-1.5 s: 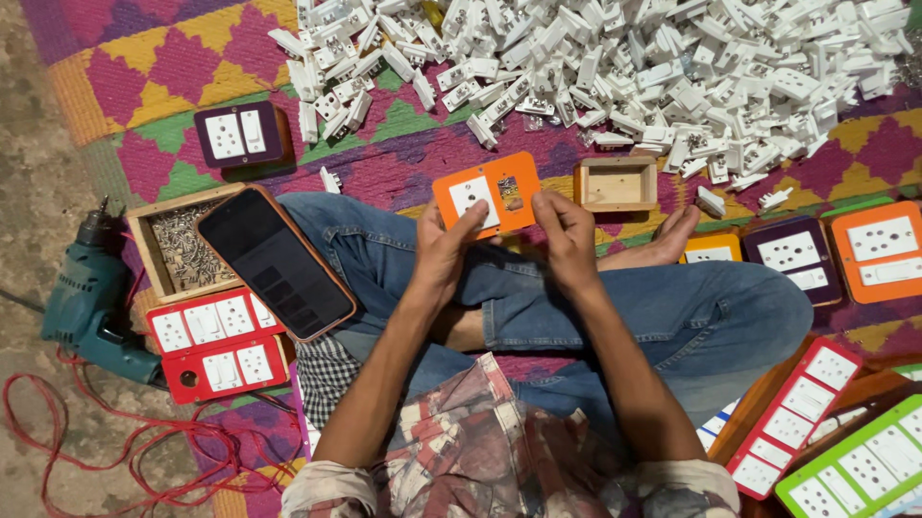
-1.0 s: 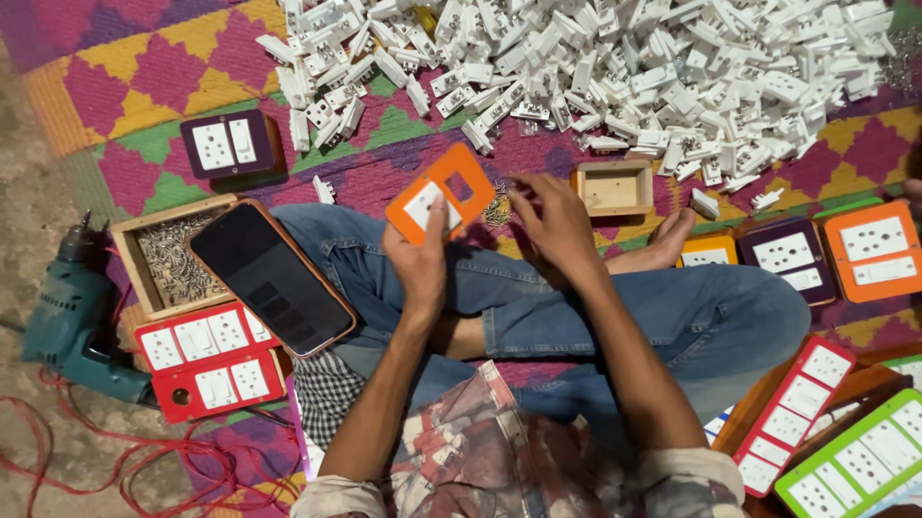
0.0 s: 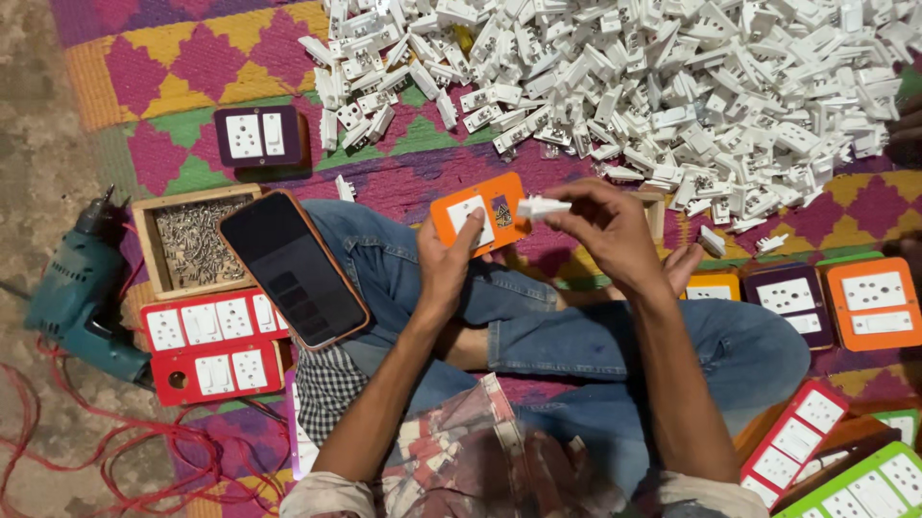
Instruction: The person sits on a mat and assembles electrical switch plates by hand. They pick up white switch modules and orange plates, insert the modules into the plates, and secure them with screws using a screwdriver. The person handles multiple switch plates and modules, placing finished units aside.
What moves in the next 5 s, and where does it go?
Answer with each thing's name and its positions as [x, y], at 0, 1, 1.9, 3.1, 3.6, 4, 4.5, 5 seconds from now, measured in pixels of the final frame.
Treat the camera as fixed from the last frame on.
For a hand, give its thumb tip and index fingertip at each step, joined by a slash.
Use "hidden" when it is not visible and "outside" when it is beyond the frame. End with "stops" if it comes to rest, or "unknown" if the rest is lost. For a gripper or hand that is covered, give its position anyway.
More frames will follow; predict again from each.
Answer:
orange switch plate with white socket: [480, 214] [480, 228] [487, 229] [489, 241] [500, 224] [505, 213] [507, 214] [513, 215]
white switch module: [545, 207] [503, 226] [510, 229] [511, 234] [520, 218] [522, 211] stops
left hand: [478, 214]/[478, 210] [501, 235]/[477, 219] [505, 237]/[481, 221] [507, 248]/[489, 225] [521, 231]/[510, 209] [524, 225]/[498, 203] [524, 228]/[497, 207] [529, 227]/[509, 194]
right hand: [553, 217]/[549, 193] [535, 227]/[539, 213] [543, 213]/[545, 205] [515, 232]/[540, 213] [522, 208]/[537, 180] [518, 199]/[524, 164] [518, 198]/[524, 168] [512, 193]/[527, 170]

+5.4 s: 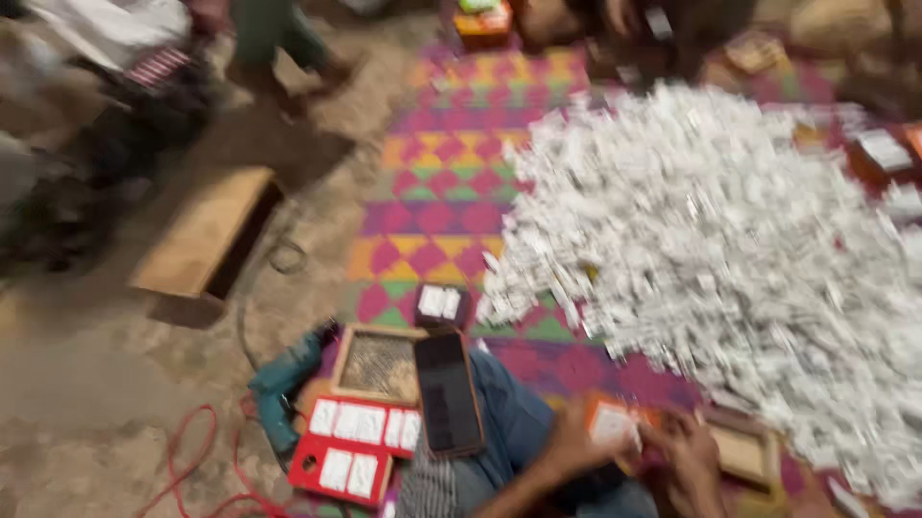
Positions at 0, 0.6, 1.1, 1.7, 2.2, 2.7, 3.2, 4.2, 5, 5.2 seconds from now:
orange switch plate with white socket: [617, 426] [630, 450] [583, 410] [585, 408] [600, 425] [600, 426] [599, 425] [601, 427] [613, 440] [601, 427]
white switch module: [640, 439] [648, 455] [620, 427] [589, 395] [604, 412] [604, 413] [603, 412] [605, 414] [620, 434] [606, 414]
left hand: [635, 435]/[617, 403] [643, 493]/[653, 443] [592, 417]/[583, 385] [552, 389]/[577, 377] [573, 401]/[598, 394] [573, 399]/[598, 396] [572, 400]/[599, 397] [573, 401]/[599, 398] [599, 430]/[610, 415] [577, 405]/[597, 400]
right hand: [639, 418]/[652, 395] [664, 436]/[668, 421] [682, 426]/[679, 419] [639, 448]/[645, 448] [635, 436]/[643, 430] [620, 426]/[625, 414] [622, 425]/[628, 415] [620, 423]/[629, 419] [638, 422]/[624, 444] [637, 421]/[638, 435]

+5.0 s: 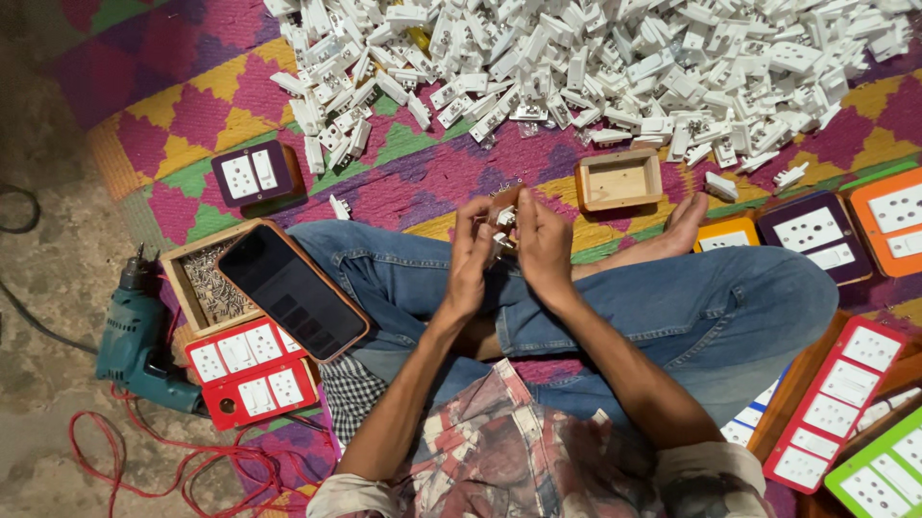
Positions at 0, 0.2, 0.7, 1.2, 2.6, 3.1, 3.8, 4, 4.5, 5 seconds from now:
orange switch plate with white socket: [503, 224] [486, 220] [491, 222] [498, 221] [470, 216] [469, 217] [451, 228] [458, 234] [461, 241] [483, 231]
white switch module: [507, 216] [486, 204] [491, 210] [498, 211] [469, 199] [469, 200] [452, 209] [456, 220] [453, 220] [480, 218]
left hand: [484, 224]/[492, 201] [452, 212]/[474, 191] [468, 217]/[479, 197] [472, 218]/[481, 196] [425, 208]/[465, 187] [424, 209]/[458, 187] [424, 220]/[443, 189] [441, 240]/[462, 198] [448, 227]/[454, 203] [486, 220]/[468, 208]
right hand: [521, 195]/[515, 221] [518, 198]/[524, 209] [504, 209]/[513, 205] [517, 194]/[516, 214] [492, 226]/[497, 197] [487, 221]/[498, 201] outside/[757, 491] [781, 500]/[745, 472] [529, 201]/[530, 198] [522, 227]/[523, 218]

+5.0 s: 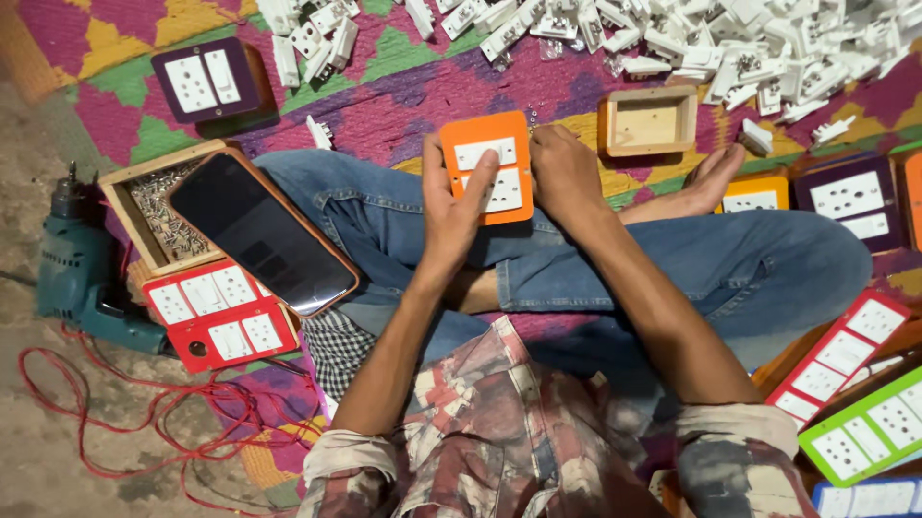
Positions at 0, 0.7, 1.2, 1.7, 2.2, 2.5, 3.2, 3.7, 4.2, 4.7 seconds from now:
orange switch plate with white socket: [487, 168] [489, 162] [489, 159] [503, 163] [519, 149] [520, 153] [526, 175] [452, 144] [450, 142] [460, 146]
white switch module: [486, 152] [489, 145] [488, 143] [504, 151] [521, 126] [525, 128] [494, 132] [470, 134] [469, 133] [480, 141]
left hand: [493, 155]/[472, 139] [496, 146]/[475, 137] [496, 145]/[475, 136] [512, 154]/[487, 134] [554, 200]/[525, 134] [536, 204]/[537, 142] [559, 231]/[537, 153] [393, 136]/[429, 107] [387, 130]/[441, 102] [401, 128]/[452, 105]
right hand: [525, 164]/[528, 153] [552, 122]/[547, 110] [520, 151]/[522, 140] [530, 154]/[546, 130] [554, 132]/[571, 111] [556, 133]/[571, 114] [558, 144]/[562, 128] [528, 159]/[530, 147] [525, 153]/[530, 148] [531, 137]/[542, 131]

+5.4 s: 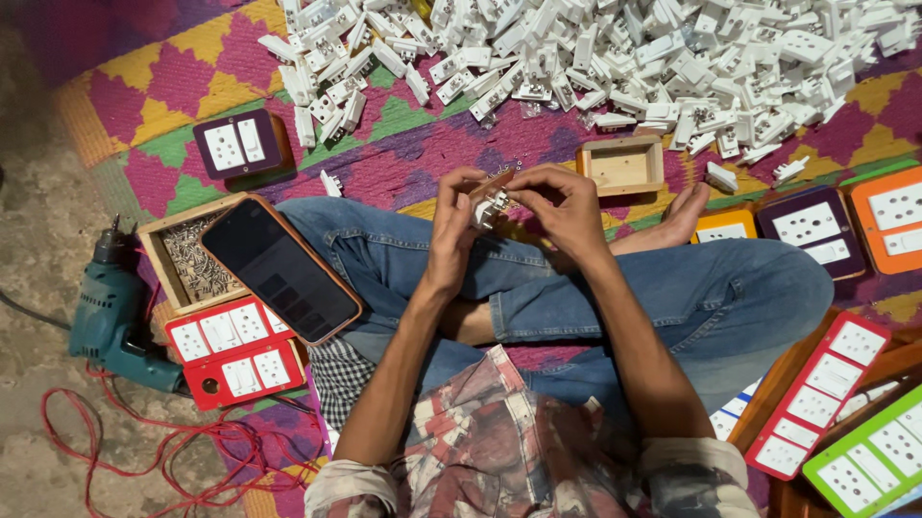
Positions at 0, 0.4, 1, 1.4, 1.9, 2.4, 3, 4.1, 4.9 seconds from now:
orange switch plate with white socket: [490, 199] [490, 196] [490, 197] [491, 197] [496, 197] [476, 206] [486, 217] stops
white switch module: [498, 200] [498, 199] hidden hidden hidden [497, 205] [507, 216] stops
left hand: [463, 195]/[478, 174] [463, 195]/[477, 175] [474, 209]/[475, 188] [472, 207]/[475, 189] [483, 212]/[482, 196] [416, 181]/[482, 172] [424, 185]/[486, 181] stops
right hand: [516, 193]/[513, 186] [508, 192]/[510, 185] [507, 189]/[509, 182] [508, 192]/[509, 185] [513, 185]/[518, 186] [519, 231]/[500, 184] [512, 229]/[519, 199] [514, 231]/[520, 194] [511, 225]/[523, 206]

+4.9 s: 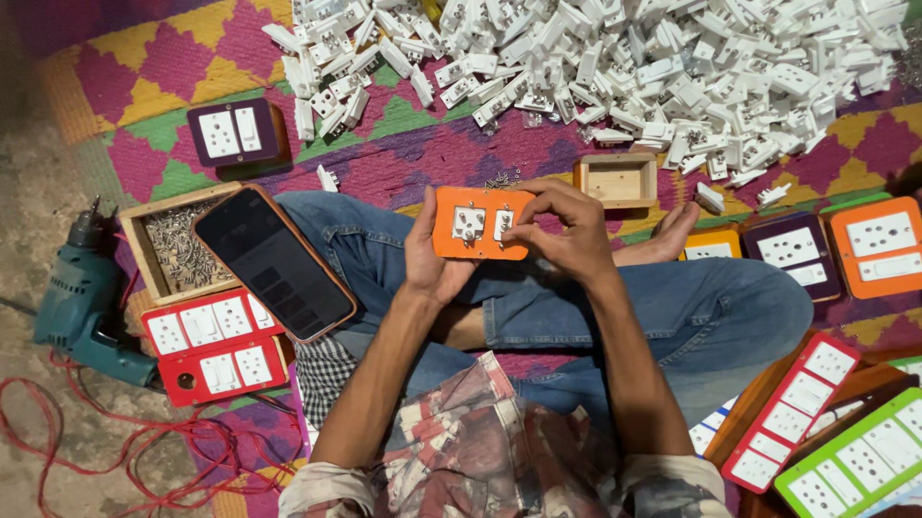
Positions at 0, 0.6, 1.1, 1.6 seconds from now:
orange switch plate with white socket: [483, 223] [481, 224] [500, 206] [577, 214]
white switch module: [503, 224] [501, 224] [519, 200] [586, 201]
left hand: [424, 190]/[481, 189] [422, 191]/[477, 189] [442, 197]/[488, 182] [565, 235]/[559, 241]
right hand: [507, 233]/[521, 214] [504, 232]/[522, 210] [536, 220]/[523, 198] [569, 241]/[578, 169]

